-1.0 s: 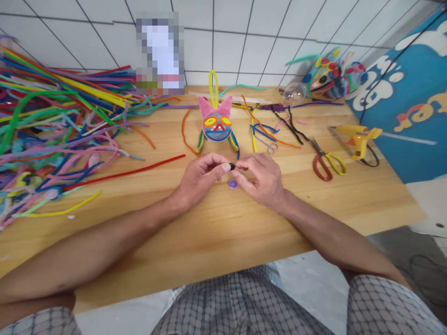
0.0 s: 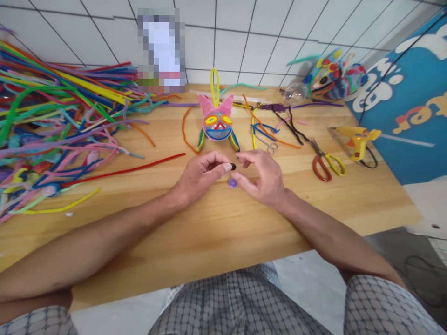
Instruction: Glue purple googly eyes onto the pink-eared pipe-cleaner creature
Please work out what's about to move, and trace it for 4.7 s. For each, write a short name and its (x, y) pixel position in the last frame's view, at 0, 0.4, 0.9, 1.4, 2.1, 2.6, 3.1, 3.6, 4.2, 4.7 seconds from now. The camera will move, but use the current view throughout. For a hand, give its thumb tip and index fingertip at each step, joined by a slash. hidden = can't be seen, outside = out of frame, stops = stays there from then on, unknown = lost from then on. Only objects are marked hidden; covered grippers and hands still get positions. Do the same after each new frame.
small black pipe-cleaner coil: (233, 167) (230, 160) (223, 123) hidden (271, 62) (275, 58) (277, 60) (281, 58) (277, 62) (277, 65)
left hand: (237, 166)/(228, 170) (233, 160)/(225, 163) (224, 122)/(216, 133) unknown
right hand: (233, 173)/(234, 160) (237, 167)/(247, 177) (239, 144)/(242, 146) (268, 57)/(279, 35) (273, 77)/(269, 94) (276, 77)/(271, 96) (273, 82)/(267, 98) (277, 80)/(269, 98) (282, 77)/(283, 99) (282, 81)/(281, 101)

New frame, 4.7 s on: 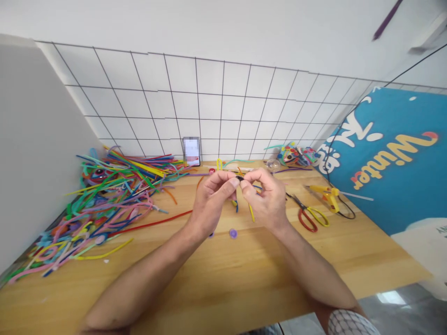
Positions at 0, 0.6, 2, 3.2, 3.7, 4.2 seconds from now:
right hand: (243, 182)/(244, 188) (243, 180)/(243, 185) (241, 177)/(242, 183) (241, 176)/(241, 180) stops

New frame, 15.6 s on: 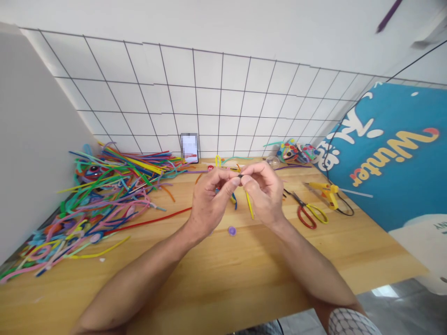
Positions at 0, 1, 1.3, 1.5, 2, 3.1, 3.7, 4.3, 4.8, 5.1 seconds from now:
right hand: (242, 176)/(241, 178) (253, 171)/(253, 180) (257, 170)/(254, 182) (250, 171)/(249, 178) (246, 174)/(244, 178) (246, 173)/(243, 176) (247, 173)/(243, 177) (245, 174)/(245, 182) (245, 178)/(242, 179) (244, 175)/(242, 177)

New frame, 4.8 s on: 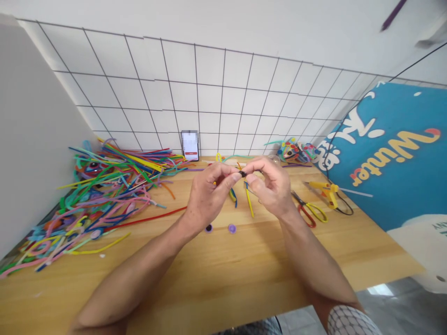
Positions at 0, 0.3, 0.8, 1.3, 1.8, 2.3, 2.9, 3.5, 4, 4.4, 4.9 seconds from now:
small black pipe-cleaner coil: (243, 174) (243, 174) (242, 174) (241, 174) (241, 174) (240, 174) (239, 173) (239, 172) (236, 171) (236, 175) (234, 180)
left hand: (239, 174)/(237, 181) (241, 175)/(238, 182) (238, 176)/(238, 182) (237, 175)/(239, 174) (236, 174)/(240, 176) (235, 174)/(238, 176) (236, 175)/(237, 171) (239, 168)/(235, 173) (242, 171)/(231, 176) (239, 166)/(233, 177) (238, 171)/(231, 184)
right hand: (246, 175)/(243, 176) (245, 173)/(244, 174) (242, 174)/(241, 174) (241, 172)/(241, 175) (241, 172)/(241, 177) (241, 171)/(239, 174) (241, 171)/(241, 174) (241, 171)/(241, 176) (237, 175)/(240, 178) (238, 176)/(243, 182) (238, 182)/(243, 185)

